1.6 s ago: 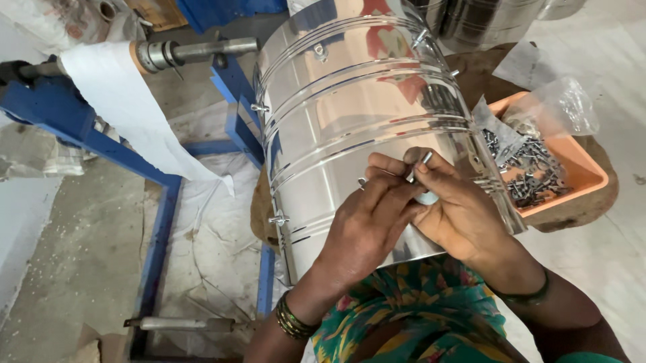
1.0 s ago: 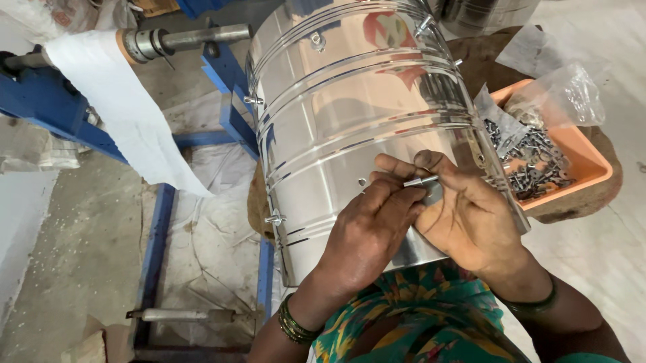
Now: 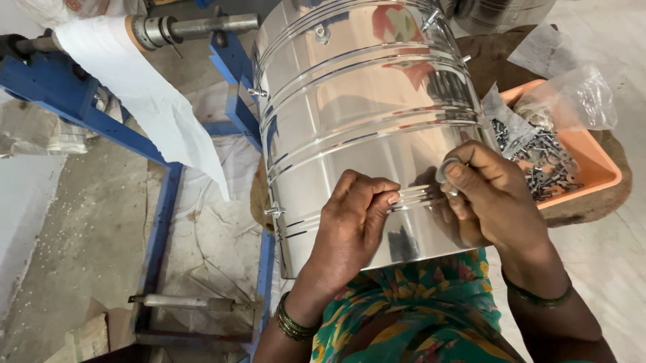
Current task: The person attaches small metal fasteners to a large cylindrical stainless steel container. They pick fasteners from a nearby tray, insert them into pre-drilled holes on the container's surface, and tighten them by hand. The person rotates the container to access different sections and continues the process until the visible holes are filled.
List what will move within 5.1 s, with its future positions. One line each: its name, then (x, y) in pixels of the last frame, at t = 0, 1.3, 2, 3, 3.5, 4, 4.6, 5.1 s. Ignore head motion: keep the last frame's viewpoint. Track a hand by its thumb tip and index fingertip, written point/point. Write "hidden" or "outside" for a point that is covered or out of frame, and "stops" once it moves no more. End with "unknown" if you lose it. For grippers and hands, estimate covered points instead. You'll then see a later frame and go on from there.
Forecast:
small steel bolt: (453, 193) hidden hidden hidden (402, 134) (386, 133) (378, 142) (374, 164)
flat metal washer: (446, 169) (374, 127) (367, 133) (374, 133) (371, 137) (369, 145) (371, 151) (379, 161)
left hand: (396, 195)/(393, 186) (337, 129)/(355, 125) (356, 136)/(362, 135) (361, 137)/(370, 129) (361, 134)/(367, 131) (362, 143)/(366, 138) (365, 147)/(371, 143) (373, 156)/(375, 151)
right hand: (454, 164)/(447, 177) (387, 129)/(375, 111) (387, 131)/(371, 122) (585, 102)/(601, 55) (422, 124)/(415, 96) (406, 123)/(405, 90) (399, 130)/(395, 92) (396, 145)/(393, 108)

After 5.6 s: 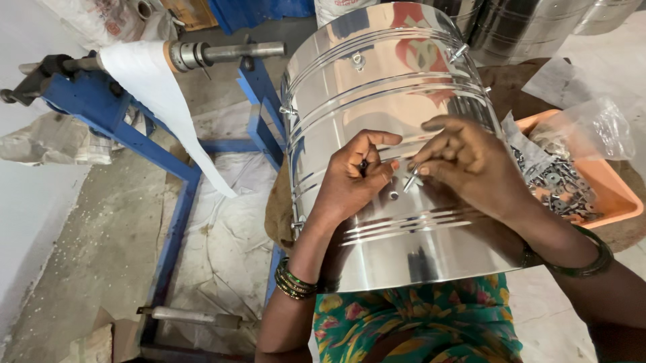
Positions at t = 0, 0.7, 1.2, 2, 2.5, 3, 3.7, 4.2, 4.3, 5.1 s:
small steel bolt: (411, 182) (401, 189) (394, 194) (394, 194) (394, 194) (399, 188) stops
flat metal washer: (415, 177) (403, 188) (394, 196) (394, 196) (394, 196) (402, 190) hidden hidden hidden hidden
left hand: (396, 165)/(398, 142) (393, 160)/(393, 142) (338, 147)/(380, 114) (356, 153)/(371, 107) (379, 176)/(381, 159) (396, 197)/(392, 179) (410, 194)/(397, 184) stops
right hand: (427, 165)/(425, 126) (413, 208)/(387, 187) (398, 174)/(385, 154) (378, 180)/(376, 162) (477, 286)/(475, 275) (414, 247)/(405, 250) (435, 232)/(438, 210) (463, 218)/(433, 210) (463, 219)/(432, 210) unknown

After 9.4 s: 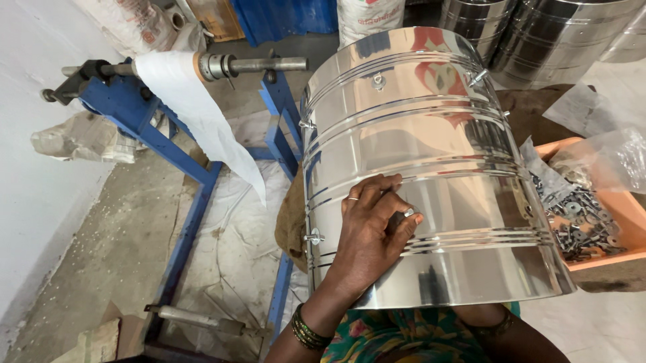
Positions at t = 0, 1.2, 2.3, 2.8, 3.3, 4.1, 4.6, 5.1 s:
large stainless steel cylinder: (422, 168) (422, 168) (422, 168) (422, 168) (422, 168) (409, 166) (403, 157) (388, 163)
small steel bolt: (409, 213) (410, 214) (409, 215) (409, 215) (407, 214) (310, 215) stops
left hand: (419, 223)/(407, 215) (421, 224)/(407, 215) (419, 224)/(408, 212) (417, 226)/(406, 209) (412, 223)/(405, 212) (378, 309)/(334, 222) (313, 265)/(299, 236) (288, 271)/(276, 251)

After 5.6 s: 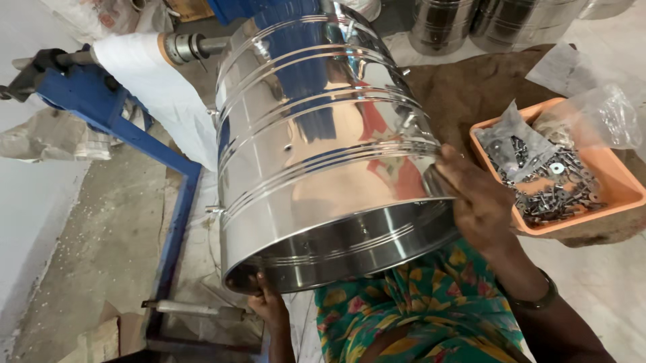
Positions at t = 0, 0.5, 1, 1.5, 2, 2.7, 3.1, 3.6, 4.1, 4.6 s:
large stainless steel cylinder: (331, 146) (371, 142) (404, 153) (405, 153) (405, 155) (393, 175) (395, 166) (387, 151) (396, 143) (406, 147)
left hand: (262, 275)/(271, 283) (284, 272)/(283, 266) (289, 278)/(282, 248) (281, 227)/(290, 221) (276, 218)/(282, 202) (273, 240)/(276, 232) (297, 274)/(280, 223) (284, 255)/(293, 228) (305, 239)/(306, 227) (301, 207)/(311, 183)
right hand: (455, 177)/(443, 158) (504, 214)/(513, 202) (527, 272)/(538, 262) (430, 300)/(429, 292) (376, 281)/(375, 270) (451, 320)/(445, 315) (528, 319)/(539, 293) (517, 241)/(530, 199) (523, 214)/(539, 194) (535, 192)/(543, 174)

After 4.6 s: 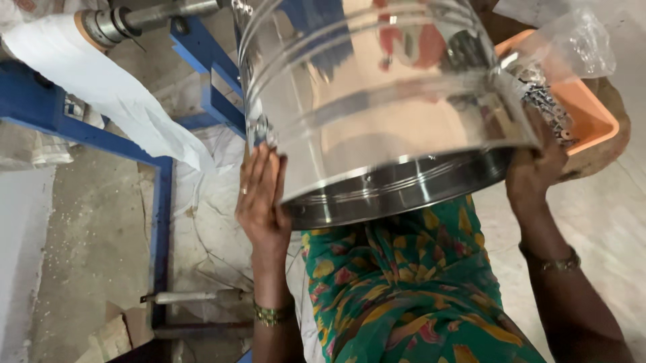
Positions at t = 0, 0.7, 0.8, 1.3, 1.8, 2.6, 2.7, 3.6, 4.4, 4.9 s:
large stainless steel cylinder: (378, 96) (405, 95) (401, 92) (350, 96) (370, 87) (390, 75) (400, 71) (410, 73) (408, 76) (403, 80)
left hand: (272, 180)/(278, 152) (334, 142)/(349, 115) (322, 148)/(331, 125) (261, 209)/(256, 182) (282, 184)/(279, 170) (307, 210)/(281, 165) (347, 234)/(313, 164) (351, 171)/(336, 124) (348, 168)/(338, 126) (338, 171)/(330, 128)
right hand: (520, 129)/(528, 109) (527, 147)/(536, 139) (522, 153)/(529, 144) (500, 108)/(495, 84) (510, 118)/(513, 100) (471, 169)/(484, 143) (466, 173)/(482, 148) (522, 133)/(522, 127) (498, 138)/(499, 137) (530, 116)/(529, 117)

